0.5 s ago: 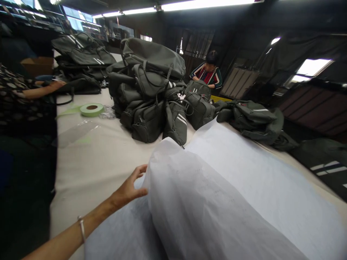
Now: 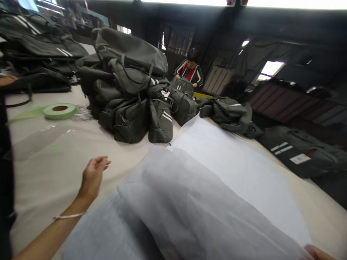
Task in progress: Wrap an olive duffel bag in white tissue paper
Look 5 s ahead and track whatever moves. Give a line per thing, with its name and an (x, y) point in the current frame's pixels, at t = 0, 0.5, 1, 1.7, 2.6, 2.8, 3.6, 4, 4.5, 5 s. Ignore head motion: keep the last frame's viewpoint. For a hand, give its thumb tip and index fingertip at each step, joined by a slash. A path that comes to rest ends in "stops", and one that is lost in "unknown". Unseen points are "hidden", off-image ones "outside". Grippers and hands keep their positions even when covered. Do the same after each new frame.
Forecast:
white tissue wrapping sheet: (195, 201) (201, 208) (199, 211) (198, 214) outside outside (243, 249) (242, 245) (238, 259) (227, 252)
left hand: (110, 157)/(110, 158) outside outside/(301, 250) outside/(301, 257) outside/(307, 251) outside outside outside outside outside

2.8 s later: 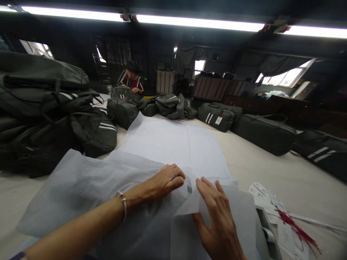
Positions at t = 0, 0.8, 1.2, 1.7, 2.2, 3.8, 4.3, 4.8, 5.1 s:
white tissue wrapping sheet: (133, 206) (129, 200) (140, 198) (139, 210) (137, 212) (143, 214) (144, 217) (137, 207) (136, 204)
left hand: (187, 179)/(187, 181) (184, 191)/(175, 191) (184, 190)/(180, 189) (186, 189)/(183, 191) (187, 188)/(181, 192) (181, 185)/(180, 183) (181, 186)/(181, 186) (185, 190)/(185, 188) (186, 188)/(185, 188)
right hand: (198, 206)/(196, 186) (189, 195)/(196, 198) (221, 193)/(221, 179) outside outside unknown

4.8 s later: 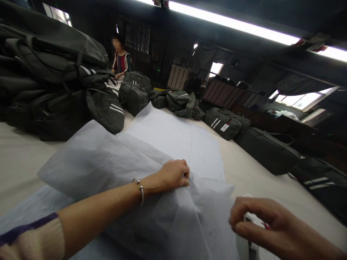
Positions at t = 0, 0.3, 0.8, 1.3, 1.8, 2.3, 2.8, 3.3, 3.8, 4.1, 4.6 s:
white tissue wrapping sheet: (141, 188) (140, 185) (138, 184) (139, 185) (137, 183) (136, 185) (134, 182) (132, 182) (137, 182) (136, 182) (87, 184)
left hand: (187, 183)/(187, 181) (188, 182)/(187, 181) (189, 184)/(188, 180) (186, 182)/(186, 176) (187, 180)/(187, 176) (182, 183)/(189, 190) (183, 186)/(188, 193) (180, 187)/(186, 194) (184, 181)/(191, 191) (179, 169)/(187, 166) (87, 147)/(95, 134)
right hand: (229, 223)/(230, 224) (193, 194)/(194, 193) (190, 189)/(191, 185) (206, 179)/(199, 164) (196, 192)/(190, 182) (194, 192)/(189, 183) (205, 180)/(192, 177) (213, 160)/(201, 156) (190, 163)/(191, 158) (188, 158)/(185, 156) (186, 158)/(187, 156)

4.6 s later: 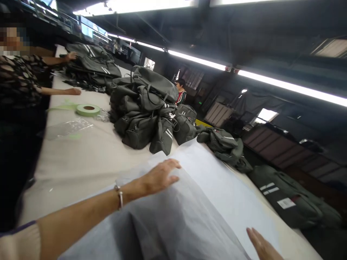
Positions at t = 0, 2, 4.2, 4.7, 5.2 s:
white tissue wrapping sheet: (173, 217) (160, 183) hidden outside (175, 210)
left hand: (177, 179)/(181, 169) (146, 168)/(144, 172) unknown
right hand: (247, 233)/(244, 228) (185, 177)/(186, 183) unknown

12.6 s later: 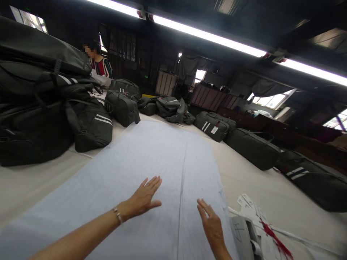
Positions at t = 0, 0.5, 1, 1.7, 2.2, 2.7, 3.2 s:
large flat white tissue sheet: (130, 188) (130, 188) (130, 188) (130, 188) (130, 188) (137, 180) (130, 192)
narrow white tissue stack: (203, 184) (203, 184) (203, 184) (204, 179) (207, 177) (206, 173) (206, 173)
left hand: (159, 206)/(161, 185) (169, 179)/(168, 169) (168, 178)/(168, 169) (168, 178)/(169, 169) (168, 177)/(169, 169) (167, 178)/(169, 172) (147, 226)/(150, 206)
right hand: (198, 209)/(197, 202) (190, 186)/(192, 180) (186, 185)/(187, 175) (188, 179)/(187, 172) (193, 177)/(196, 171) (189, 184)/(187, 181) (173, 190)/(170, 193)

